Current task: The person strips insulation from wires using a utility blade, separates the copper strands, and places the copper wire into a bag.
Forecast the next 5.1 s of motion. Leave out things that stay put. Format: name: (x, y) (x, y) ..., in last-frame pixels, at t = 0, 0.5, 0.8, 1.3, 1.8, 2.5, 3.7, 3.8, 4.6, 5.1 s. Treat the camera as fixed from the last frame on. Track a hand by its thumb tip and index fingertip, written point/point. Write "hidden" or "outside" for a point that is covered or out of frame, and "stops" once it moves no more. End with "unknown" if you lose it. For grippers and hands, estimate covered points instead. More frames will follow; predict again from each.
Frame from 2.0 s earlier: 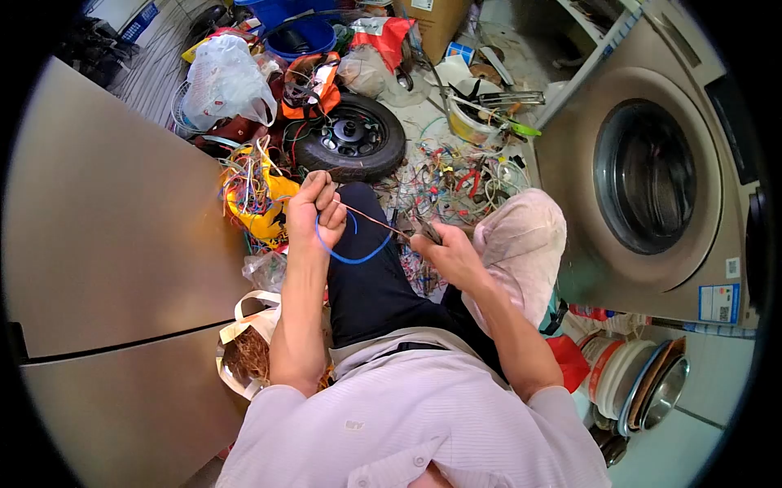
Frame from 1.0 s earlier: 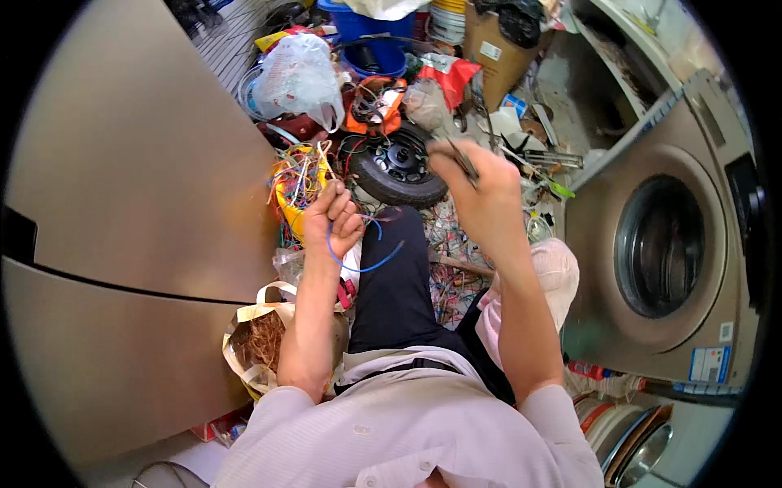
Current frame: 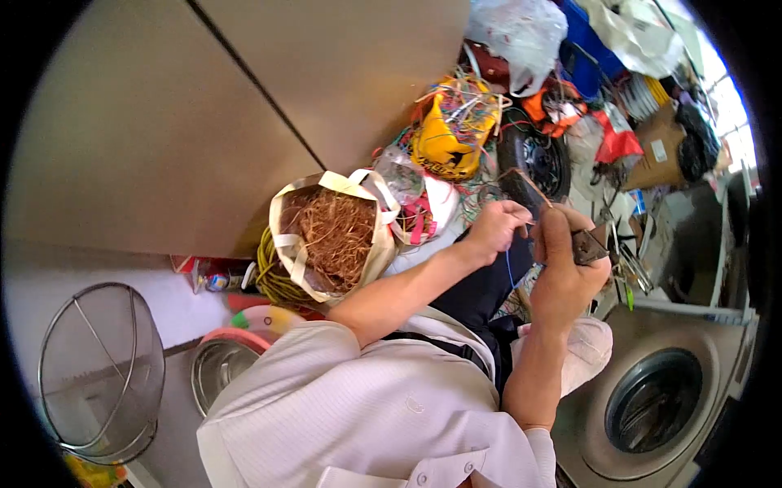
metal utility blade: (588, 248) (388, 205) (358, 194) (603, 307) (602, 332) (617, 374) (593, 363) stops
blue insulated copper wire: (510, 268) (497, 279) (499, 279) (528, 267) (583, 318) (598, 350) (600, 351) (599, 352) (587, 351) (571, 351)
thin bare copper wire: (519, 174) (317, 202) hidden hidden hidden hidden hidden hidden hidden hidden
left hand: (528, 214)/(531, 220) (530, 243)/(529, 247) (528, 245)/(526, 249) (553, 218)/(551, 222) (578, 319)/(571, 324) (588, 346)/(580, 344) (589, 348)/(585, 345) (588, 348)/(585, 346) (567, 350)/(562, 347) (551, 348)/(546, 344)
right hand: (553, 213)/(546, 210) (344, 210)/(344, 221) (342, 204)/(356, 199) (588, 291)/(578, 296) (599, 318)/(591, 319) (617, 372)/(614, 371) (583, 364)/(595, 355) stops

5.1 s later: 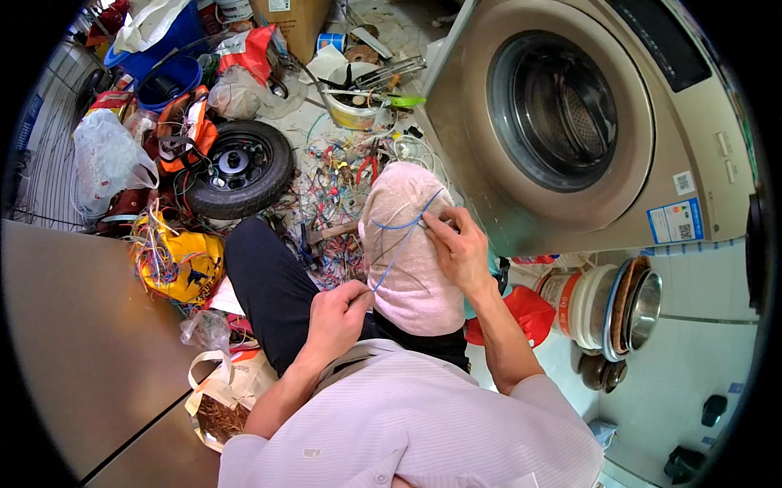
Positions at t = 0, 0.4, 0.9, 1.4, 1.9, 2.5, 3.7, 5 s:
metal utility blade: (440, 223) (443, 223) (470, 248) (398, 280) (468, 224) (438, 228) stops
blue insulated copper wire: (393, 259) (377, 283) (361, 283) (350, 292) (419, 221) (421, 221) (409, 242) (420, 222)
left hand: (370, 296)/(367, 295) (354, 321)/(354, 319) (342, 307)/(341, 305) (317, 285)/(320, 260) (401, 250)/(404, 250) (410, 231)/(414, 242) (383, 285)/(382, 289) (411, 230)/(416, 238)
right hand: (433, 233)/(428, 216) (436, 231)/(431, 214) (452, 253)/(452, 228) (376, 293)/(372, 285) (442, 223)/(440, 226) (435, 240)/(436, 219) (439, 242)/(442, 225) (436, 236)/(437, 216)

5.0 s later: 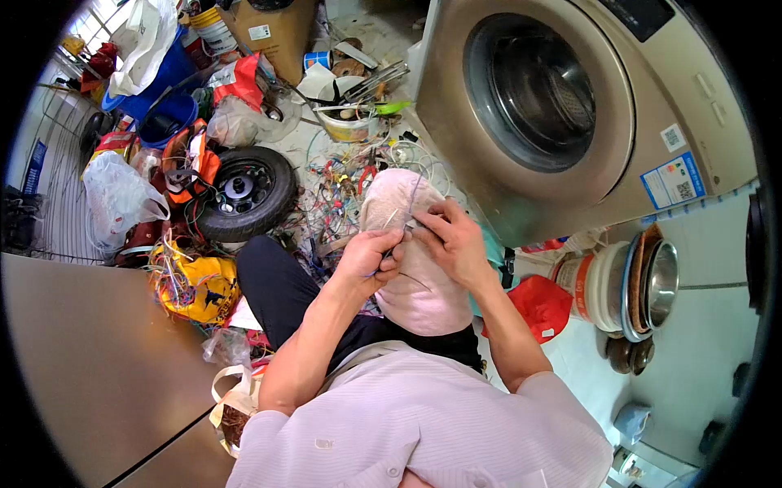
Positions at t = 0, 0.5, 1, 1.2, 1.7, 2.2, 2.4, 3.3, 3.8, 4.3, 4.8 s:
metal utility blade: (423, 222) (417, 225) (422, 223) (424, 224) (438, 232) (404, 241) (391, 243) (381, 252) (380, 248) (387, 255) (399, 240)
blue insulated copper wire: (406, 222) (402, 221) (401, 231) (394, 246) (373, 276) (371, 294) (365, 299) (347, 304) (347, 300) (352, 277) (350, 274)
left hand: (398, 230)/(405, 237) (400, 232)/(398, 244) (394, 242)/(396, 247) (388, 256)/(390, 262) (367, 302)/(368, 309) (366, 306)/(369, 312) (363, 300)/(368, 302) (348, 267)/(354, 272) (345, 268)/(352, 273) (332, 258)/(337, 255) (308, 252)/(314, 260)
right hand: (423, 233)/(422, 214) (420, 238)/(415, 220) (420, 235)/(416, 217) (423, 235)/(420, 217) (426, 230)/(425, 213) (378, 253)/(384, 259) (366, 257)/(369, 261) (356, 260)/(358, 264) (357, 258)/(358, 262) (366, 260)/(366, 260) (382, 241)/(384, 249)

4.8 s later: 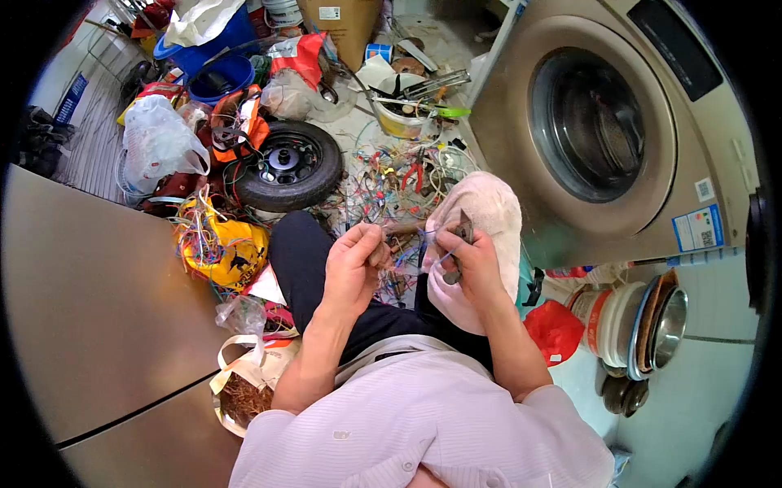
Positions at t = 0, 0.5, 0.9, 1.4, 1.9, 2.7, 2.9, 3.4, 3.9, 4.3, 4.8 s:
metal utility blade: (461, 234) (439, 237) (438, 253) (521, 238) (533, 234) (336, 237) (348, 262) (354, 224) (149, 219) (250, 190) (467, 198)
blue insulated copper wire: (409, 259) (396, 285) (374, 256) (329, 230) (293, 231) (275, 243) (280, 244) (246, 223) (189, 397) (221, 410) hidden
left hand: (373, 228)/(377, 237) (381, 224)/(381, 235) (322, 200)/(329, 210) (267, 186)/(273, 200) (245, 191)/(245, 204) (226, 195)/(225, 213) (242, 189)/(240, 200) (210, 223)/(211, 233) (169, 400)/(174, 406) (203, 414)/(209, 415) (258, 372)/(249, 366)
right hand: (445, 232)/(445, 240) (417, 249)/(414, 240) (418, 265)/(419, 268) (527, 216)/(518, 218) (540, 211)/(536, 220) (318, 252)/(327, 248) (325, 276)/(335, 281) (323, 230)/(326, 240) (143, 234)/(139, 217) (239, 196)/(235, 196) (454, 206)/(450, 188)

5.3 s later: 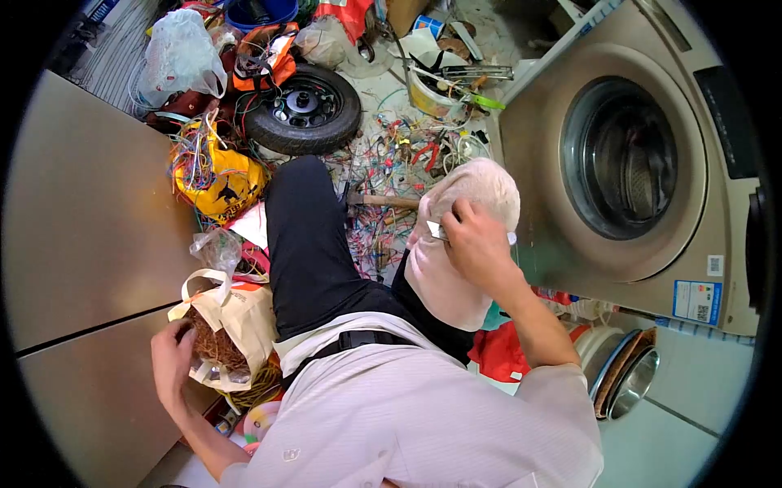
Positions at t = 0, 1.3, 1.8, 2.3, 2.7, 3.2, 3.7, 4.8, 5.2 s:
metal utility blade: (440, 231) (537, 136) (529, 135) (521, 128) (475, 102) (468, 105) (459, 103) (439, 147) (438, 109)
white sheathed cable: hidden hidden hidden (408, 136) (412, 158) (406, 153) (404, 142) (343, 135) (386, 147)
short blue wires with white tag: hidden hidden hidden (435, 77) (432, 97) (429, 92) (417, 88) (332, 51) (380, 96)
left hand: (191, 339)/(184, 326) (400, 186)/(395, 188) (412, 166)/(404, 171) (411, 109)/(414, 116) (424, 118)/(427, 128) (429, 116)/(434, 116) (420, 98)/(424, 102) (306, 75)/(314, 73) (399, 116)/(405, 111)
right hand: (454, 238)/(451, 224) (522, 129)/(524, 127) (516, 128)/(518, 124) (508, 117)/(509, 116) (456, 99)/(454, 110) (442, 102)/(444, 103) (436, 96)/(434, 104) (426, 162)/(425, 147) (417, 105)/(419, 123)

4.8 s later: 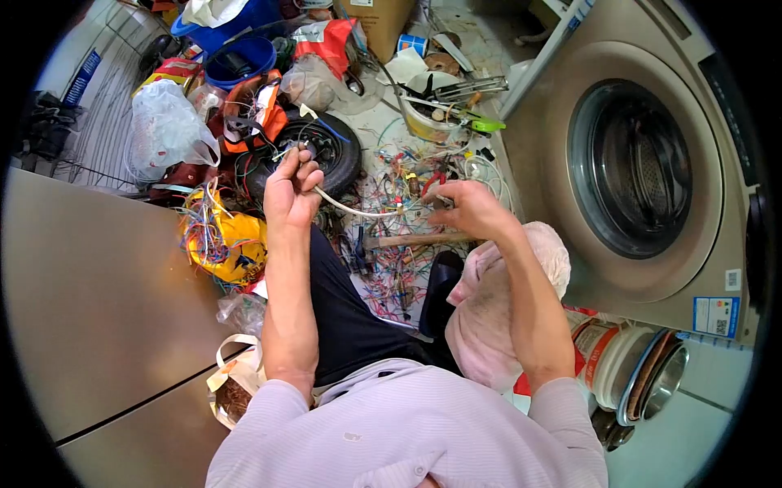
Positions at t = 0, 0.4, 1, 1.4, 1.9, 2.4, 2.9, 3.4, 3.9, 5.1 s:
metal utility blade: (442, 201) (434, 168) (426, 173) (443, 163) (441, 173) (434, 299) (472, 287) (464, 286) (452, 282) (457, 274)
white sheathed cable: (342, 206) (387, 220) (392, 216) (412, 199) (394, 211) (273, 148) (335, 175) (339, 183) (349, 216) hidden
short blue wires with white tag: (312, 117) (371, 165) (402, 163) (427, 148) (416, 163) (395, 278) (484, 215) (474, 220) (454, 221) (454, 201)
left hand: (291, 149)/(299, 145) (394, 184)/(400, 175) (399, 177)/(402, 175) (391, 170)/(404, 168) (365, 149)/(371, 153) (283, 142)/(286, 144) (333, 165)/(345, 159) (334, 174)/(341, 169) (350, 203)/(350, 205) (411, 245)/(422, 226)
right hand: (431, 221)/(429, 202) (411, 168)/(416, 186) (407, 185)/(407, 181) (419, 154)/(413, 163) (423, 167)/(418, 174) (411, 296)/(417, 312) (498, 230)/(490, 246) (487, 233)/(480, 251) (461, 234)/(463, 245) (477, 214)/(473, 231)

